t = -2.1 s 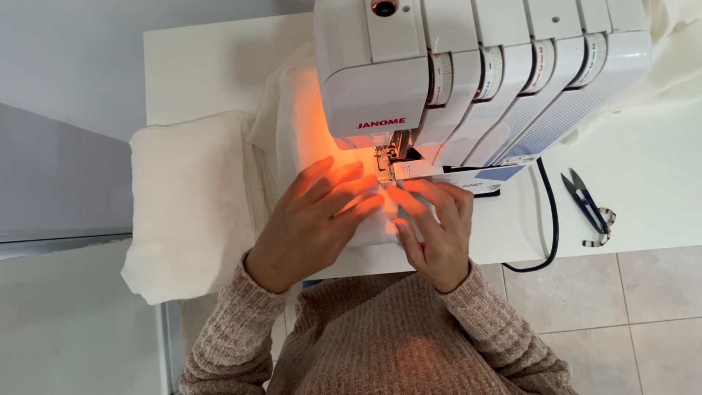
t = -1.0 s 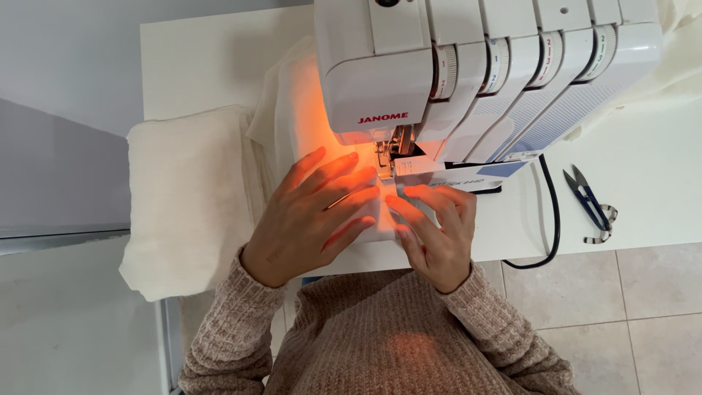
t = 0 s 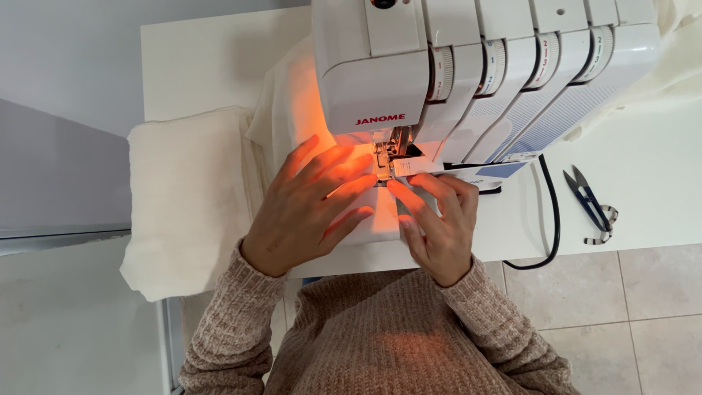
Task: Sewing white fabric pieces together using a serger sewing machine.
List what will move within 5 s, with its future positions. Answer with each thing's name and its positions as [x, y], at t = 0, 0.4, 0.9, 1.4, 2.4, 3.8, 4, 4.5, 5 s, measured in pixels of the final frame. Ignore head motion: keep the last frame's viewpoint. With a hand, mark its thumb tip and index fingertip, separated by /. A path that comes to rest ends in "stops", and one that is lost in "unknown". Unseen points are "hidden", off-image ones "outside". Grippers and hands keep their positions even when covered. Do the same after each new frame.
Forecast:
sheer white fabric piece: [301, 116] [299, 112] [295, 106] [290, 103] [290, 120] stops
sheer white fabric piece: [185, 203] [185, 203] [185, 203] [185, 203] [185, 203] [188, 198] [190, 201] [191, 196] [177, 176]
left hand: [371, 211]/[369, 180] [370, 207]/[370, 173] [369, 196]/[369, 161] [364, 194]/[365, 150] [255, 267]/[249, 256] [232, 263]/[220, 242] [241, 265]/[233, 246] [258, 244]/[243, 243] [140, 231]/[141, 220]
right hand: [397, 211]/[394, 185] [397, 210]/[397, 184] [408, 226]/[410, 210] [409, 222]/[408, 212] [445, 210]/[433, 193] [449, 200]/[442, 196] [448, 202]/[439, 195] [452, 202]/[443, 193] [438, 214]/[434, 207]

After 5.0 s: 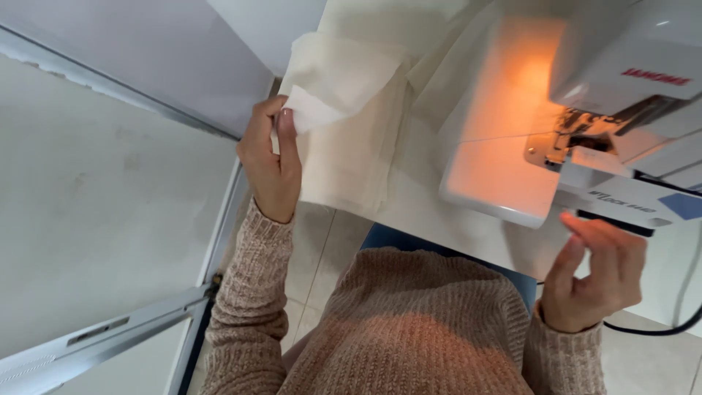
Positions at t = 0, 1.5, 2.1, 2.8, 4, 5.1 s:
sheer white fabric piece: [340, 82] [479, 171] [438, 203] [450, 190] [451, 192] [473, 176]
left hand: [291, 116]/[295, 108] [322, 145]/[320, 135] [502, 221]/[526, 186] [509, 226]/[523, 186] [522, 214]/[529, 171] [515, 200]/[538, 170]
right hand: [575, 228]/[569, 220] [659, 187]/[663, 179] [529, 169]/[557, 174] [550, 157]/[578, 159] [541, 200]/[550, 205] [508, 220]/[516, 211]

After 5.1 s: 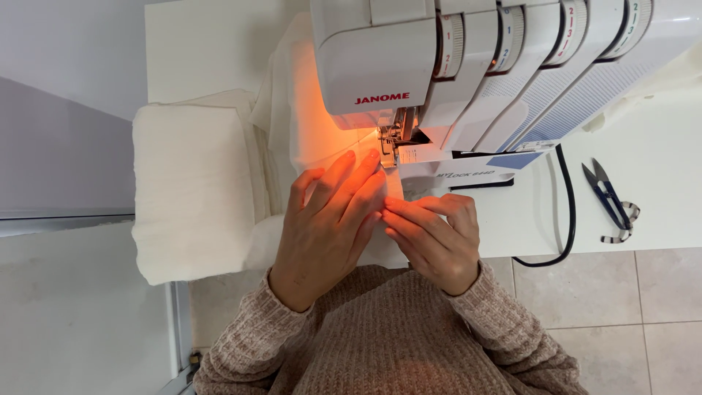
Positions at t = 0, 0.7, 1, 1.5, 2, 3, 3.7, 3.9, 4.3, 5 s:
sheer white fabric piece: [327, 206] [327, 198] [325, 193] [325, 188] [325, 183] [325, 171] [324, 168] [323, 165] [324, 161] [322, 152]
left hand: [378, 209]/[380, 177] [377, 201]/[371, 182] [374, 196]/[371, 162] [377, 209]/[380, 176] [366, 204]/[371, 171] [359, 182]/[369, 144] [375, 206]/[372, 172] [368, 204]/[369, 170] [358, 191]/[366, 165] [356, 176]/[367, 141]
right hand: [387, 224]/[388, 215] [389, 218]/[388, 211] [388, 220]/[387, 208] [383, 222]/[385, 221] [384, 228]/[384, 221] [384, 230]/[382, 223] [382, 231]/[380, 225] [382, 232]/[379, 227] stops

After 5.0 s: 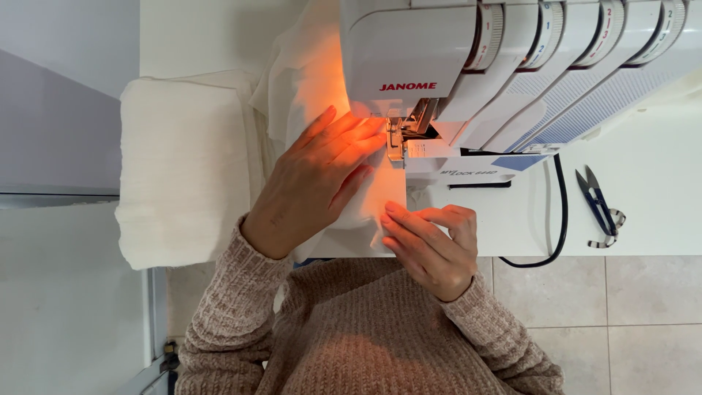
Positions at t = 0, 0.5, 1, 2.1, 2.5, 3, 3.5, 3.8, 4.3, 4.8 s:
sheer white fabric piece: [331, 143] [328, 139] [328, 134] [324, 124] [321, 120] [319, 115] [318, 109] [317, 108] [318, 105] [317, 101]
left hand: [366, 169]/[380, 134] [367, 160]/[379, 125] [365, 168]/[378, 146] [370, 177]/[382, 145] [368, 169]/[380, 133] [366, 162]/[380, 126] [369, 148]/[375, 121] [367, 186]/[385, 168] [365, 188]/[384, 167] [363, 181]/[386, 158]
right hand: [385, 232]/[385, 220] [387, 228]/[390, 217] [388, 218]/[393, 203] [387, 211]/[396, 199] [389, 209]/[396, 193] [390, 206]/[398, 190] [399, 200]/[401, 175] [397, 205]/[402, 185] [402, 200]/[403, 178] [406, 195]/[406, 172]

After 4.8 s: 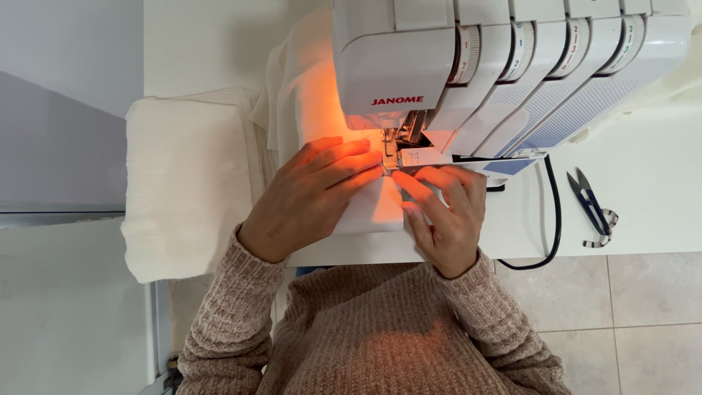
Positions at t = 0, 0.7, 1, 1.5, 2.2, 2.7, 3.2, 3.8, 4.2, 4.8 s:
sheer white fabric piece: [186, 189] [186, 189] [186, 189] [186, 189] [186, 189] [186, 189] [180, 182] [222, 313] [324, 283] [324, 216]
left hand: [358, 188]/[379, 165] [354, 186]/[380, 161] [353, 187]/[380, 161] [353, 186]/[380, 159] [237, 222]/[237, 203] [259, 258]/[245, 244] [243, 246]/[235, 240] [329, 357]/[341, 361] [308, 259]/[320, 224] [291, 187]/[295, 165]
right hand: [400, 200]/[400, 178] [408, 196]/[415, 177] [404, 195]/[403, 176] [410, 190]/[409, 175] [443, 217]/[441, 207] [453, 210]/[450, 201] [453, 209]/[446, 203] [327, 345]/[313, 323] [397, 254]/[396, 248] [393, 204]/[408, 212]

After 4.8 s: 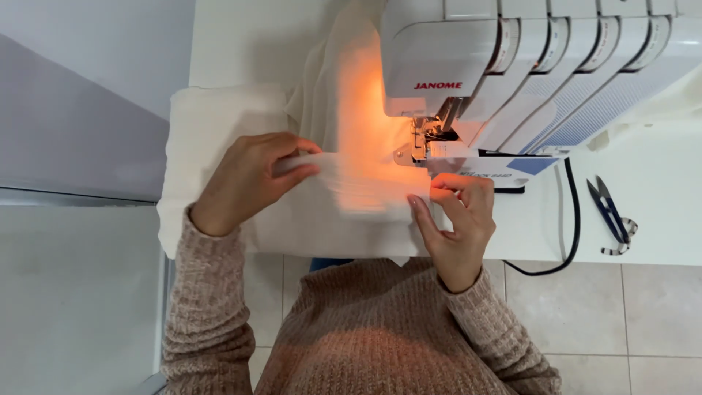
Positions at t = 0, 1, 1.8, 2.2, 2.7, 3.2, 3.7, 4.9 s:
sheer white fabric piece: [346, 203] [344, 201] [350, 189] [345, 186] [340, 192] [339, 194] [340, 193] [345, 180]
left hand: [315, 175]/[321, 154] [401, 228]/[402, 182] [398, 218]/[396, 179] [403, 218]/[399, 172] [400, 212]/[402, 172] [404, 212]/[401, 166] [407, 214]/[401, 165] [381, 194]/[394, 148]
right hand: [411, 194]/[426, 202] [417, 158]/[441, 172] [413, 172]/[439, 186] [418, 219]/[424, 211] [401, 230]/[402, 219] [399, 228]/[400, 217] [401, 224]/[403, 214] [396, 227]/[397, 220]

